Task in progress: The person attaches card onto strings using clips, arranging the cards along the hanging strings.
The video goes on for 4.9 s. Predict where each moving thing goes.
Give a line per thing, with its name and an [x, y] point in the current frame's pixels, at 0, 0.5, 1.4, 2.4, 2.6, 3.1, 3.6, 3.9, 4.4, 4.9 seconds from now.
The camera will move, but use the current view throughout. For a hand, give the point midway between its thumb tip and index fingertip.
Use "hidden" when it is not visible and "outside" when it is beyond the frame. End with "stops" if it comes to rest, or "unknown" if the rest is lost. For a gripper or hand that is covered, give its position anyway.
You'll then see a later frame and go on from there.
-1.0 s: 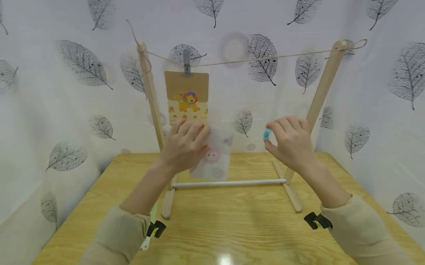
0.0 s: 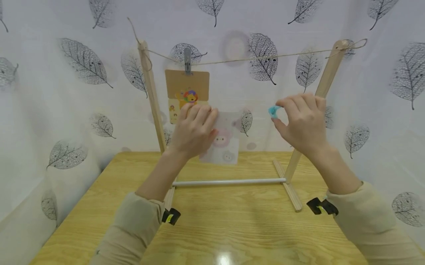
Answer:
pale pink sheep card: [221, 138] [221, 132] [224, 122] [229, 112] [229, 112] [232, 108] [236, 103] [237, 100] [239, 97] [240, 95]
light blue clothespin: [273, 111] [270, 97] [265, 78] [261, 62] [260, 60] [257, 59] [254, 61] [252, 63] [251, 65] [250, 67]
left hand: [215, 119] [216, 113] [218, 103] [221, 93] [222, 93] [225, 88] [227, 81] [229, 78] [231, 75] [235, 75]
right hand: [277, 107] [274, 94] [269, 72] [264, 56] [264, 52] [259, 53] [256, 55] [255, 56] [256, 57] [255, 60]

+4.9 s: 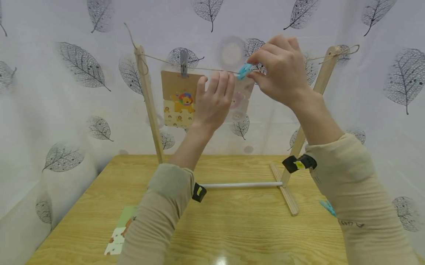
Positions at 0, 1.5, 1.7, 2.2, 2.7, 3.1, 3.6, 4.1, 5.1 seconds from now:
left hand: [230, 79] [232, 86] [229, 86] [230, 91] [227, 102] [219, 113] [198, 123] [181, 134] [154, 159]
right hand: [249, 65] [251, 65] [253, 68] [253, 79] [257, 96] [259, 107] [264, 117] [272, 129] [285, 152]

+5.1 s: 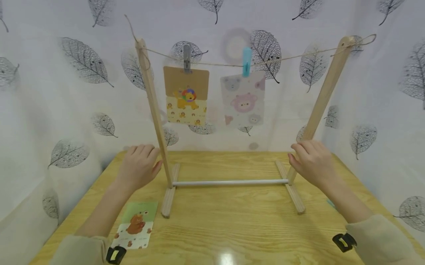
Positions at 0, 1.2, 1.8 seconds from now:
left hand: [157, 157] [145, 187] [142, 203]
right hand: [292, 150] [317, 168] [325, 186]

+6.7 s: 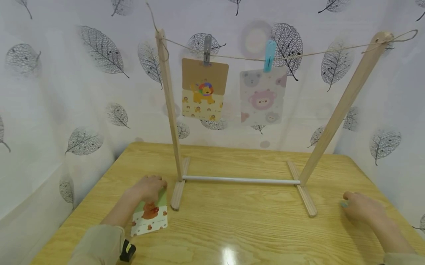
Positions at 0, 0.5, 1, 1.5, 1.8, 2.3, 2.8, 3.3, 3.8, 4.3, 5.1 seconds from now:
green and white bear card: [151, 212] [152, 212] [152, 212] [151, 213] [151, 213] [153, 212] [152, 212] [153, 212] [152, 211] [154, 206] [160, 200]
light blue clothespin: [344, 204] [345, 203] [341, 200] [330, 197] [329, 196] [329, 198] [329, 198] [333, 200] stops
left hand: [158, 193] [158, 192] [158, 195] [159, 196] [159, 196] [159, 194] [159, 195] [158, 193] [158, 191] [161, 182] [168, 177]
right hand: [344, 201] [346, 200] [340, 198] [330, 196] [328, 196] [328, 197] [329, 198] [331, 200] stops

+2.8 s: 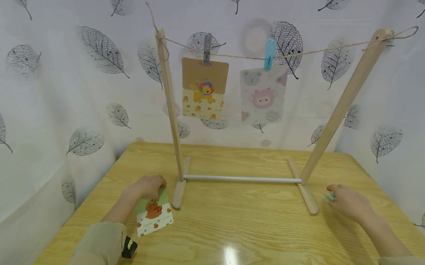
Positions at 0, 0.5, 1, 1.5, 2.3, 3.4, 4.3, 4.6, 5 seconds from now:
green and white bear card: [153, 211] [154, 211] [154, 211] [155, 205] [162, 200] [207, 192] [245, 172] [255, 163] [265, 159]
light blue clothespin: [331, 197] [334, 198] [333, 198] [337, 198] [335, 196] [337, 191] [345, 158] [346, 149] [351, 143]
left hand: [160, 195] [159, 193] [159, 191] [162, 181] [169, 177] [216, 172] [252, 149] [262, 142] [272, 138]
right hand: [330, 197] [333, 198] [333, 198] [336, 198] [334, 197] [334, 189] [344, 156] [345, 149] [350, 143]

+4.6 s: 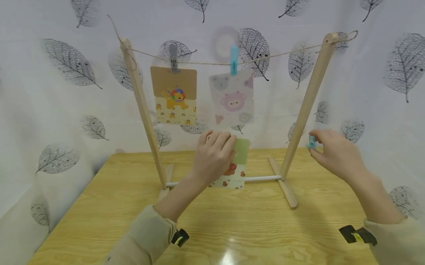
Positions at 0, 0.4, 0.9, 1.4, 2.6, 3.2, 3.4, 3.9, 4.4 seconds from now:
green and white bear card: [229, 163] [239, 159] [250, 151] [257, 142] [267, 120] [276, 113] [278, 110] [283, 101] [286, 100]
light blue clothespin: [312, 143] [315, 137] [318, 127] [321, 121] [322, 96] [321, 80] [319, 73] [319, 55] [320, 51]
left hand: [235, 142] [244, 138] [255, 126] [263, 119] [276, 97] [282, 86] [282, 84] [286, 74] [291, 73]
right hand: [311, 143] [315, 138] [320, 126] [323, 120] [325, 95] [324, 76] [324, 69] [324, 50] [324, 45]

